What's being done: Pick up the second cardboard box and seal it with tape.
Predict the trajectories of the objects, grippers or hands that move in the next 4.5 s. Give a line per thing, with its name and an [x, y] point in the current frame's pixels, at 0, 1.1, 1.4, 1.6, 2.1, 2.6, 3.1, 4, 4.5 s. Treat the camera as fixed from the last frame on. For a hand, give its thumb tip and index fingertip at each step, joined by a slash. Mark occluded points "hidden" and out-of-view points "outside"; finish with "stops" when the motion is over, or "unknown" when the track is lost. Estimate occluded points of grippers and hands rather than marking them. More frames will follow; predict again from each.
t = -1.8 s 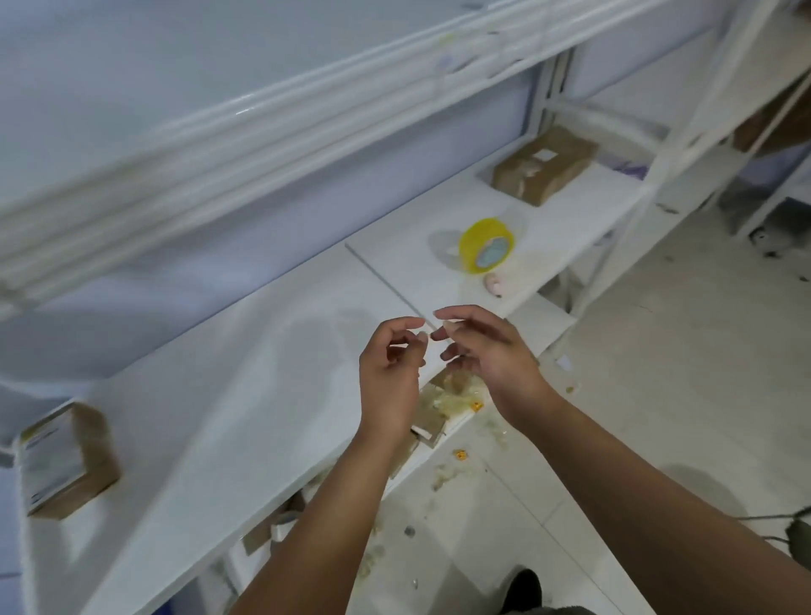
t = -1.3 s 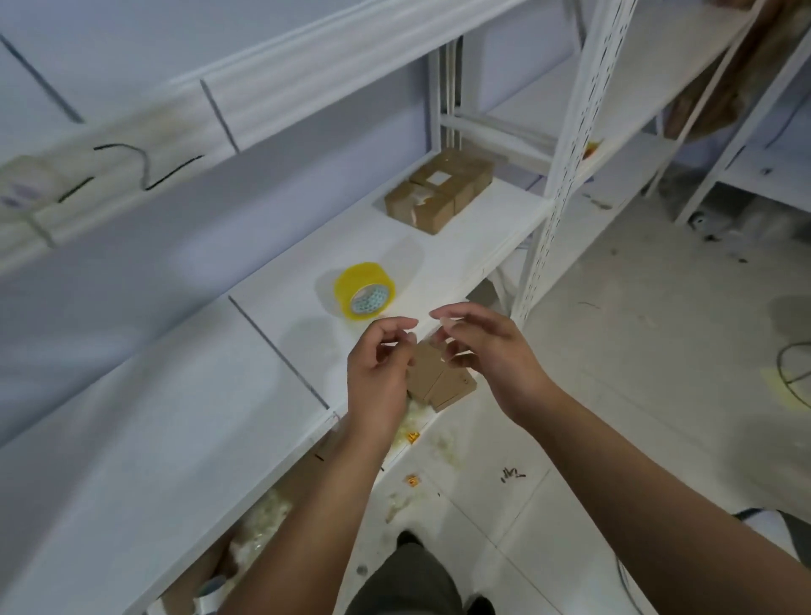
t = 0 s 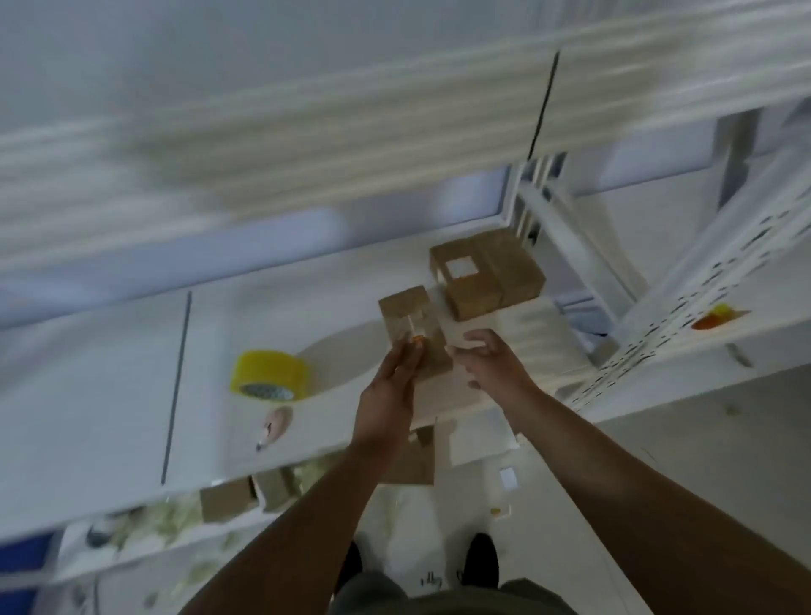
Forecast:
small cardboard box with red and yellow label: [414, 330] [364, 370] [356, 362] [347, 370] [331, 384] [331, 384] [331, 384] [331, 384] [349, 377]
yellow roll of packing tape: [270, 377] [270, 377] [270, 377] [270, 377] [270, 377] [256, 375] [228, 318] [403, 332] [400, 349]
left hand: [408, 375]/[419, 338] [346, 338]/[356, 338] [333, 396]/[331, 379] [268, 439]/[276, 413] [233, 402]/[231, 391] [272, 412]/[237, 373] [202, 398]/[191, 374] [298, 353]/[299, 355] [308, 361]/[307, 358]
right hand: [445, 346]/[457, 340] [366, 355]/[371, 354] [354, 344]/[368, 354] [349, 348]/[364, 365] [277, 363]/[299, 324] [260, 388]/[251, 364] [242, 329]/[224, 308] [368, 313]/[399, 309] [369, 329]/[399, 335]

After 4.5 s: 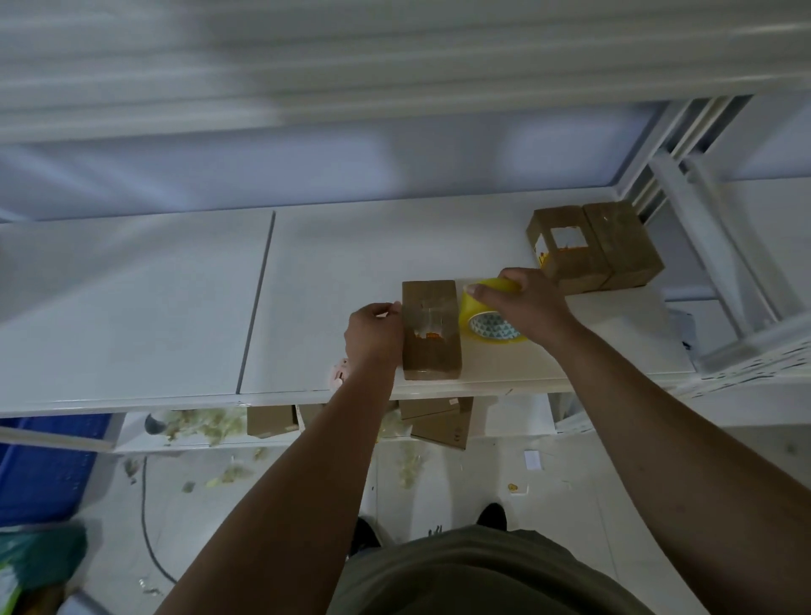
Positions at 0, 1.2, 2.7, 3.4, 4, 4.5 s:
small cardboard box with red and yellow label: [431, 330] [298, 302] [272, 310] [252, 319] [240, 311] [263, 335]
yellow roll of packing tape: [494, 312] [454, 302] [379, 286] stops
small pink box cutter: [340, 373] [340, 373] [328, 290] [338, 356] stops
left hand: [391, 305]/[389, 301] [288, 286]/[290, 294] [256, 300]/[258, 303] [235, 311]/[238, 304] [224, 306]/[233, 291] [250, 294]/[269, 312]
right hand: [468, 284]/[496, 297] [404, 281]/[459, 287] [320, 292]/[332, 301] [329, 329]/[347, 328] [296, 291]/[290, 292] [271, 310]/[280, 312]

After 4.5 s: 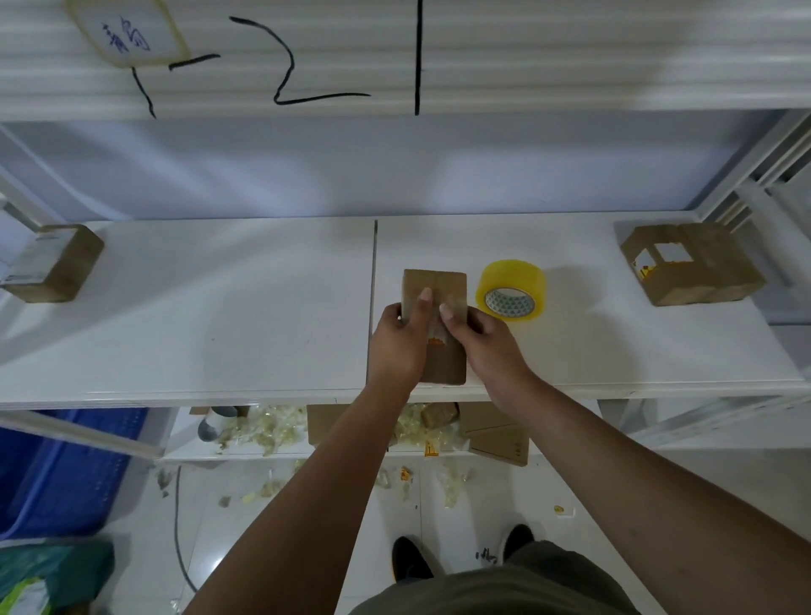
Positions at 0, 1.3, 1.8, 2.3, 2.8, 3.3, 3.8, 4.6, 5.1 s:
small cardboard box with red and yellow label: [436, 326] [421, 307] [419, 310] [419, 310] [419, 310] [419, 310] [419, 310] [420, 275] [447, 267]
yellow roll of packing tape: [511, 290] [511, 290] [510, 290] [497, 239] [491, 220] [498, 245] [478, 298] [476, 258] [506, 300]
left hand: [424, 287]/[423, 307] [399, 309]/[405, 322] [444, 302]/[444, 276] [437, 294]/[428, 263] [444, 261]/[459, 267] [358, 264]/[363, 257] [374, 307]/[382, 306] [441, 314]/[397, 273] [411, 269]/[448, 275]
right hand: [443, 303]/[436, 308] [429, 332]/[433, 305] [483, 266]/[508, 266] [484, 229]/[500, 226] [492, 206]/[518, 206] [487, 234]/[509, 244] [448, 288]/[471, 290] [493, 239]/[481, 261] [480, 266]/[509, 301]

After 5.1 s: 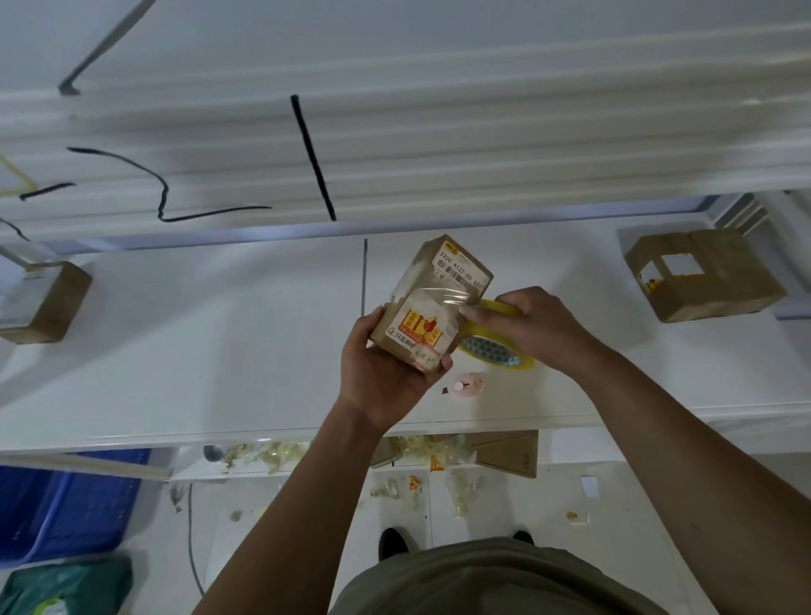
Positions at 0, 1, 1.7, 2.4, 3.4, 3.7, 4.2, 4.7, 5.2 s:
small cardboard box with red and yellow label: [431, 303] [442, 298] [448, 308] [379, 307] [391, 320] [389, 325] [390, 334] [391, 336] [362, 336]
yellow roll of packing tape: [495, 337] [502, 341] [499, 348] [509, 350] [510, 329] [486, 329] [511, 322] stops
small pink box cutter: [465, 385] [465, 385] [465, 385] [465, 385] [465, 385] [465, 385] [459, 391] [437, 329] [449, 390]
left hand: [392, 309]/[433, 310] [397, 307]/[440, 321] [466, 345]/[454, 336] [370, 312]/[383, 312] [386, 321]/[377, 325] [384, 324]/[377, 330] [379, 331]/[387, 345] [375, 339]/[387, 350] [350, 345]/[366, 348]
right hand: [465, 304]/[500, 336] [496, 314]/[523, 350] [470, 312]/[513, 349] [478, 316]/[519, 339] [466, 311]/[487, 300] [460, 323]/[469, 305] [459, 383]/[470, 369] [435, 319]/[447, 326] [457, 381]/[471, 380]

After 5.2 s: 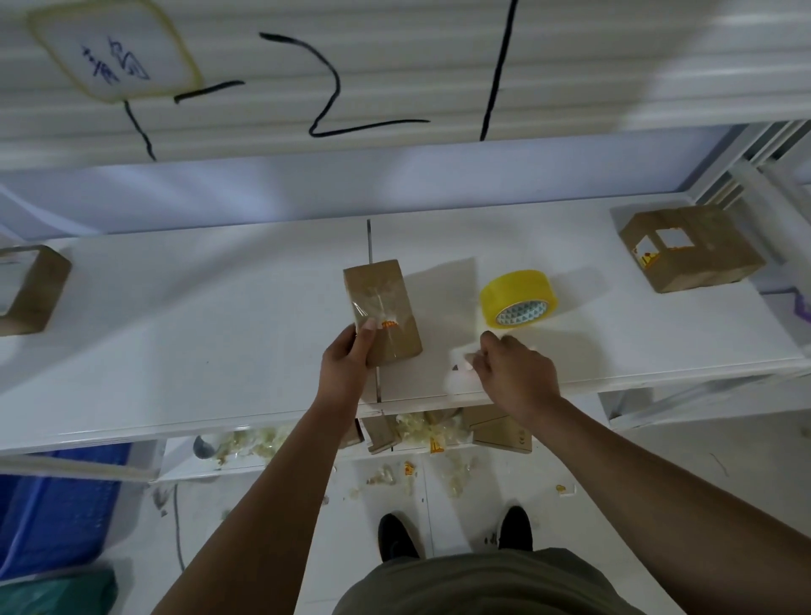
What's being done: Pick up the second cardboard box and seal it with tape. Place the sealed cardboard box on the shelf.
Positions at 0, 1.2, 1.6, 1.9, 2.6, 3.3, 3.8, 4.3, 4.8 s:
small cardboard box with red and yellow label: [383, 312] [387, 305] [393, 317] [403, 321] [379, 329] [217, 333] [106, 312] [80, 293] [66, 286]
left hand: [373, 320]/[387, 324] [363, 291]/[390, 309] [372, 292]/[382, 304] [389, 290]/[400, 310] [400, 327]/[386, 321] [157, 319]/[203, 333] [62, 345]/[88, 344] [23, 313]/[48, 329] [16, 301]/[54, 329]
right hand: [475, 354]/[488, 353] [417, 313]/[398, 295] [385, 310]/[394, 299] [405, 314]/[411, 310] [428, 334]/[412, 334] [201, 366]/[226, 321] [90, 329]/[113, 324] [54, 308]/[83, 306] [38, 299]/[91, 295]

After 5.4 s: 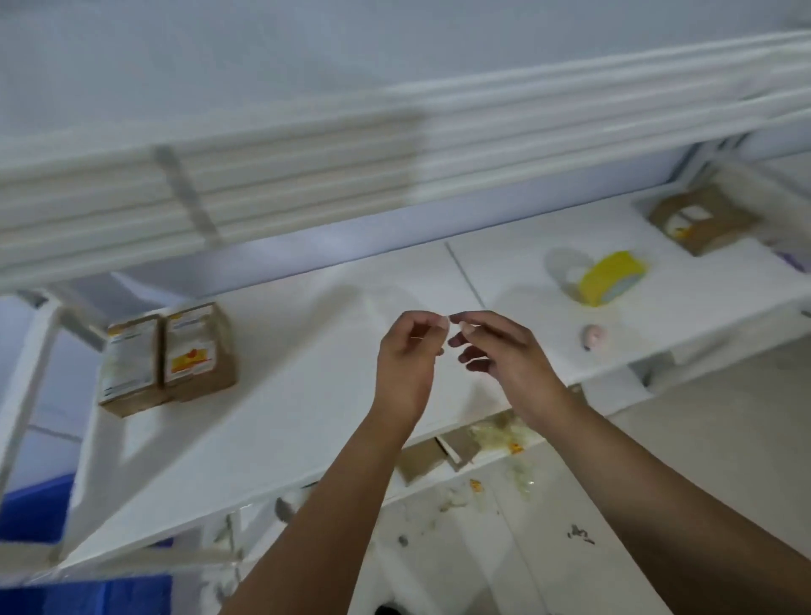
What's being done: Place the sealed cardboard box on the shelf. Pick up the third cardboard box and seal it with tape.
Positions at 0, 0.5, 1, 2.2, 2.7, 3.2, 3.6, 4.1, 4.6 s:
small cardboard box with white square sticker: [689, 223] [689, 223] [689, 223] [684, 241] [668, 219] [584, 270] [544, 298] [533, 307] [529, 301]
left hand: [439, 325]/[443, 329] [749, 318]/[767, 317] [791, 277]/[795, 266] [731, 276]/[734, 237] [731, 225]/[696, 217] [613, 272]/[589, 271] [559, 302]/[563, 300] [547, 305]/[515, 298] [595, 307]/[572, 290]
right hand: [466, 330]/[453, 325] outside/[786, 315] outside [746, 239]/[723, 236] [737, 227]/[711, 219] [633, 246]/[619, 256] [581, 301]/[574, 286] [575, 298]/[565, 287] [602, 272]/[612, 272]

